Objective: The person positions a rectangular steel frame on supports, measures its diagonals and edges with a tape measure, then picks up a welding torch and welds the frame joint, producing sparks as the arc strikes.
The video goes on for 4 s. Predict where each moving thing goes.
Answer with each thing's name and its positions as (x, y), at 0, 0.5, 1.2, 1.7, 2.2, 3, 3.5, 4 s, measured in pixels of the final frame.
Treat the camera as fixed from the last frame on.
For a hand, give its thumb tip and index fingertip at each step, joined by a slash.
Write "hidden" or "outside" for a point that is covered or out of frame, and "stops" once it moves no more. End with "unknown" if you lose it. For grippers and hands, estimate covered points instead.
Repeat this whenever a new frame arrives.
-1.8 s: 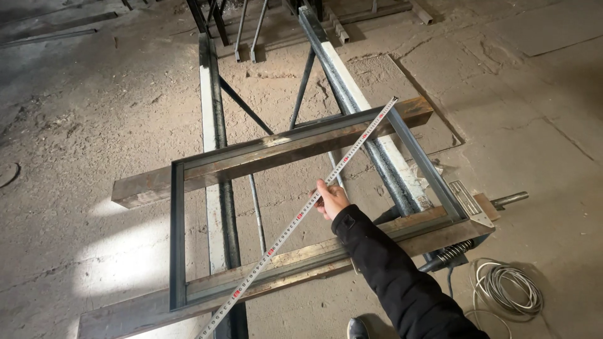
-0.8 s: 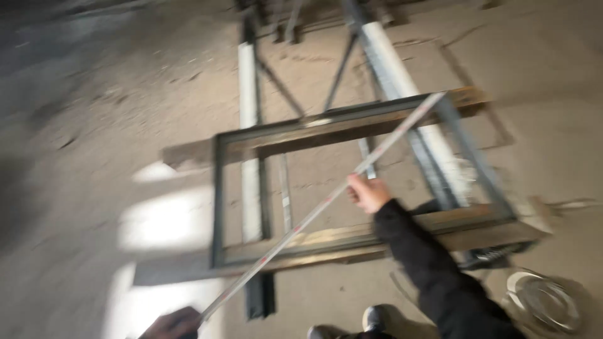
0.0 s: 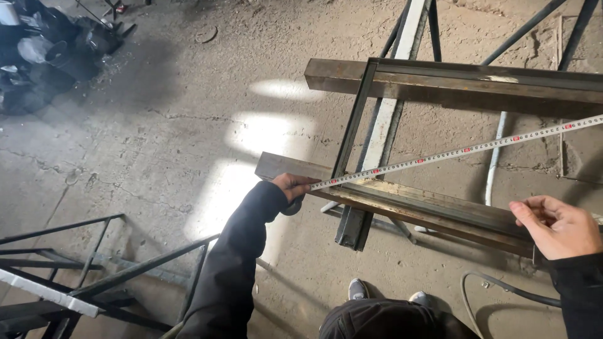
tape measure: (294, 202) (298, 196) (301, 196) (302, 196) (301, 196) (298, 198) (306, 215) (509, 312)
left hand: (309, 188)/(318, 182) (311, 182)/(319, 178) (316, 181)/(324, 176) (317, 180)/(326, 176) (317, 181)/(325, 177) (312, 183)/(319, 181) (311, 211)/(318, 209) (385, 282)/(395, 270)
right hand: (516, 207)/(521, 211) (517, 216)/(521, 219) (515, 222)/(519, 226) (514, 223)/(518, 227) (515, 227)/(521, 230) (507, 248)/(506, 246) (546, 228)/(535, 211) outside

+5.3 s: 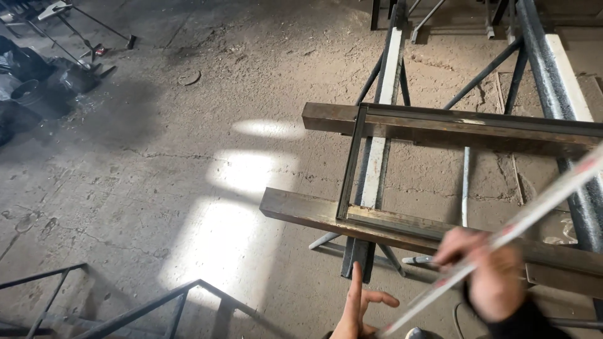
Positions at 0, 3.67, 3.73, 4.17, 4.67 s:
tape measure: (443, 284) (285, 110) stops
left hand: (384, 326)/(351, 264) outside outside outside/(590, 152) (602, 161)/(587, 161)

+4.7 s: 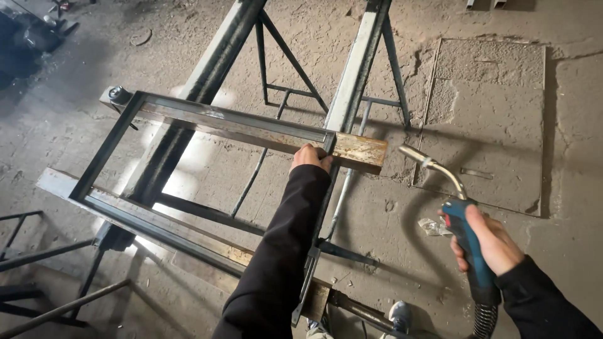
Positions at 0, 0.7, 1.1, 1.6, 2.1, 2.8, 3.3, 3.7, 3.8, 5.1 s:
blue-handled welding torch: (462, 224) (401, 177) (406, 169) (405, 170) (407, 168) (396, 160) (395, 158) (394, 157) (394, 157) (421, 169)
right hand: (473, 199)/(444, 215) (396, 154)/(385, 185) (402, 146)/(391, 180) (401, 147)/(392, 182) (403, 146)/(396, 180) (388, 138)/(389, 171) (388, 136)/(390, 170) (386, 137)/(393, 168) (387, 139)/(393, 169) (413, 149)/(409, 181)

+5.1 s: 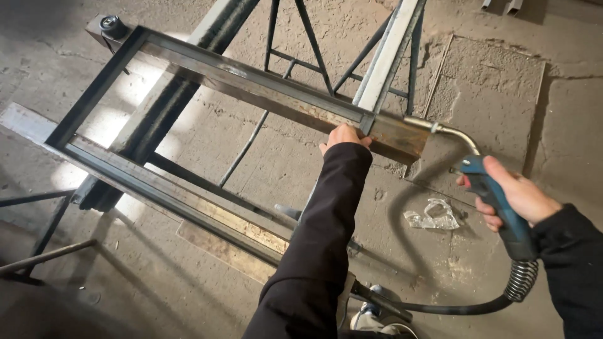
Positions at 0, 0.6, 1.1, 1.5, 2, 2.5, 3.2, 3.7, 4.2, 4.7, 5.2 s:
blue-handled welding torch: (481, 181) (581, 246) outside outside (551, 245) (478, 229) (529, 310) (534, 320) (533, 323) outside outside
left hand: (369, 142)/(362, 142) (363, 144)/(353, 142) (354, 147)/(346, 143) (356, 146)/(346, 143) (352, 146)/(344, 143) (350, 144)/(342, 142) (351, 145)/(344, 143) (350, 146)/(343, 144) (352, 145)/(344, 143) (346, 140)/(335, 133) outside
right hand: (481, 158)/(460, 190) (596, 223)/(541, 235) outside outside (536, 244)/(538, 237) (481, 223)/(468, 220) (574, 318)/(501, 313) (584, 335)/(510, 327) (577, 336)/(497, 310) outside/(498, 327) outside

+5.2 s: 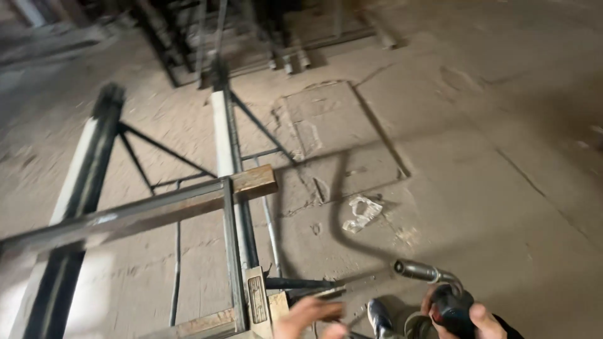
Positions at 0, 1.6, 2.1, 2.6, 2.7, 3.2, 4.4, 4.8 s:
blue-handled welding torch: (453, 309) outside outside (507, 255) (496, 233) (352, 181) (312, 176) (310, 175)
left hand: (338, 326)/(332, 305) outside unknown
right hand: (480, 304)/(433, 297) outside outside (519, 219)/(498, 217) (495, 221)/(477, 219) (344, 170)/(350, 194) (299, 161)/(314, 189) (300, 158)/(313, 186)

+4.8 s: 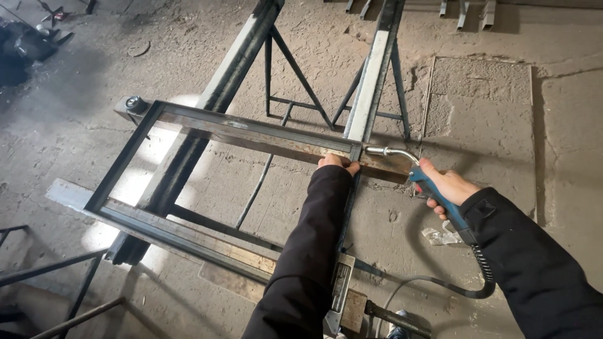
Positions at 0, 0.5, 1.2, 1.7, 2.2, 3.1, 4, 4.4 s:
blue-handled welding torch: (424, 182) (421, 182) (421, 185) (418, 187) (424, 183) (543, 181) (432, 164) (434, 156)
right hand: (423, 159)/(419, 193) (422, 162)/(416, 195) (420, 164)/(418, 198) (417, 165)/(417, 199) (424, 165)/(428, 197) (539, 155)/(523, 193) (424, 145)/(435, 179) (424, 137)/(436, 170)

